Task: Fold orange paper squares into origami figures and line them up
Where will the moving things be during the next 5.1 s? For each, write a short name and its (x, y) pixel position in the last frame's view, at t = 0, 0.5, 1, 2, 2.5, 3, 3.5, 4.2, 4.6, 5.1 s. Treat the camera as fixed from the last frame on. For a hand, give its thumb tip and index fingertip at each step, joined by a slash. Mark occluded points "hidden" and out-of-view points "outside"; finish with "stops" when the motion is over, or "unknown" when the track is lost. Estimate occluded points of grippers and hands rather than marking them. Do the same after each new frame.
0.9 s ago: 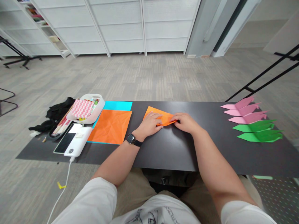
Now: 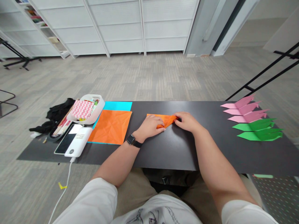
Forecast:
left hand: (166, 129)/(164, 128) (164, 129)/(161, 128) (164, 130)/(166, 122) (163, 124)/(165, 121) (164, 126)/(164, 120) (164, 126)/(164, 120) (164, 127)/(165, 120) (164, 127)/(164, 120) (164, 125)/(165, 120) (160, 121)/(164, 118)
right hand: (176, 121)/(171, 120) (174, 119)/(170, 116) (173, 117)/(170, 114) (166, 121)/(166, 110) (164, 123)/(169, 109) (164, 124)/(172, 108) (168, 120)/(177, 107) (178, 112)/(182, 107) (175, 112)/(175, 110) (169, 120)/(168, 119)

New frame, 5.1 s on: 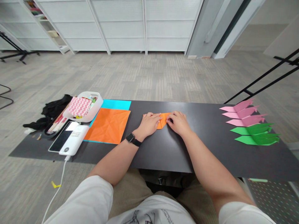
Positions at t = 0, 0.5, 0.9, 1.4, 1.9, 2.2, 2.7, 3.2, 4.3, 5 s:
folded orange origami paper: (160, 120) (161, 119) (163, 118) (163, 117) (162, 117) (163, 115) (163, 114) (161, 110) (164, 118) (159, 115)
left hand: (159, 121)/(163, 119) (159, 122)/(163, 119) (160, 123)/(160, 114) (160, 125)/(161, 123) (161, 124)/(162, 125) (157, 117)/(158, 119) (163, 122)/(161, 115) (153, 112)/(153, 113) (163, 127)/(162, 118) (160, 124)/(159, 120)
right hand: (168, 120)/(167, 120) (163, 125)/(162, 125) (169, 119)/(166, 118) (172, 118)/(169, 117) (171, 118)/(169, 117) (166, 123)/(166, 117) (170, 115)/(166, 115) (174, 110)/(177, 100) (173, 114)/(171, 111) (172, 119)/(168, 118)

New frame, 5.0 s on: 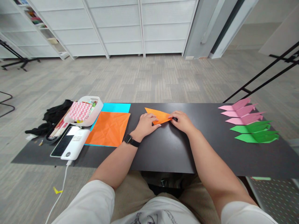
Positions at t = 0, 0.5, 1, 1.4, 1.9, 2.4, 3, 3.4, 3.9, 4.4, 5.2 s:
folded orange origami paper: (159, 116) (162, 120) (162, 121) (162, 121) (162, 121) (159, 119) (160, 119) (161, 119) (161, 119) (160, 120) (162, 121)
left hand: (160, 125)/(159, 122) (163, 130)/(163, 127) (162, 130)/(162, 126) (162, 130)/(162, 125) (162, 130)/(164, 126) (161, 127)/(163, 122) (161, 127)/(162, 122) (161, 128)/(162, 122) (161, 127)/(162, 122) (162, 127)/(162, 122) (162, 129)/(166, 127)
right hand: (172, 119)/(167, 119) (175, 120)/(172, 122) (175, 119)/(170, 118) (173, 119)/(170, 117) (172, 119)/(169, 116) (163, 123)/(166, 109) (163, 123)/(172, 109) (167, 119)/(177, 108) (174, 114)/(181, 108) (172, 115)/(173, 106) (168, 120)/(167, 118)

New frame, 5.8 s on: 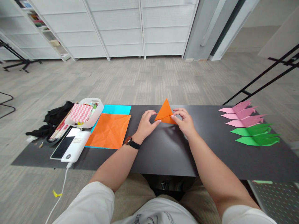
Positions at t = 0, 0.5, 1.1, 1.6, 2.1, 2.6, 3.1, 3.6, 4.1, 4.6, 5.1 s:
folded orange origami paper: (166, 113) (165, 116) (165, 114) (165, 117) (167, 121) (168, 124) (168, 125) (170, 126) (169, 124) (164, 120) (164, 118)
left hand: (159, 120)/(157, 116) (156, 117)/(156, 118) (153, 115)/(154, 116) (153, 116)/(154, 117) (154, 118)/(156, 119) (157, 119)/(159, 120) (159, 117)/(161, 118) (162, 120)/(163, 123) (160, 119)/(160, 121) (155, 115)/(155, 118) (160, 121)/(159, 120)
right hand: (172, 116)/(172, 117) (172, 116)/(171, 116) (175, 116)/(172, 110) (174, 115)/(172, 111) (174, 118)/(169, 114) (170, 122)/(165, 119) (172, 121)/(166, 119) (174, 121)/(169, 113) (175, 116)/(176, 105) (171, 120)/(171, 111) (171, 118)/(171, 119)

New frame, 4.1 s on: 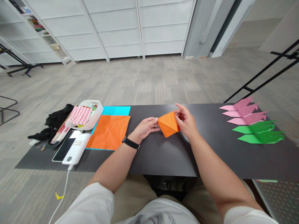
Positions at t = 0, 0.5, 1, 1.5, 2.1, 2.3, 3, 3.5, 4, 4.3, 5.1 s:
folded orange origami paper: (168, 124) (163, 120) (163, 118) (162, 120) (160, 126) (161, 125) (164, 125) (163, 128) (163, 131) stops
left hand: (159, 119)/(159, 121) (153, 116)/(153, 118) (159, 121)/(157, 120) (160, 124)/(161, 124) (159, 125)/(162, 125) (160, 125)/(162, 124) (154, 122)/(155, 118) (155, 125)/(162, 121) (161, 129)/(163, 119) (161, 129)/(163, 120) (162, 130)/(165, 124)
right hand: (174, 116)/(174, 104) (170, 119)/(170, 111) (170, 118)/(170, 119) (167, 123)/(164, 120) (165, 125)/(161, 126) (166, 123)/(163, 125) (169, 120)/(168, 117) (168, 126)/(164, 119) (166, 128)/(162, 121) (166, 128)/(162, 121) (176, 134)/(171, 130)

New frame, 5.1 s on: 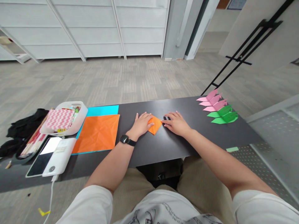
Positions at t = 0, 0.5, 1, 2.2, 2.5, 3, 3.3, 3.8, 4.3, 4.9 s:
folded orange origami paper: (154, 125) (155, 124) (153, 124) (152, 124) (152, 124) (155, 124) (154, 124) (151, 119) (151, 119) (153, 120)
left hand: (153, 123)/(154, 118) (152, 122)/(154, 118) (149, 120)/(155, 118) (143, 127)/(147, 123) (140, 132)/(144, 128) (151, 117)/(154, 115) (154, 123)/(153, 116) (149, 119)/(150, 116) (149, 120)/(152, 117) (150, 122)/(155, 120)
right hand: (165, 125)/(161, 123) (163, 111)/(161, 109) (154, 116)/(151, 115) (153, 115)/(152, 115) (153, 115)/(152, 115) (153, 115)/(151, 115) (154, 115)/(151, 115) (161, 115)/(156, 113) (159, 115)/(153, 113) (160, 117)/(156, 117)

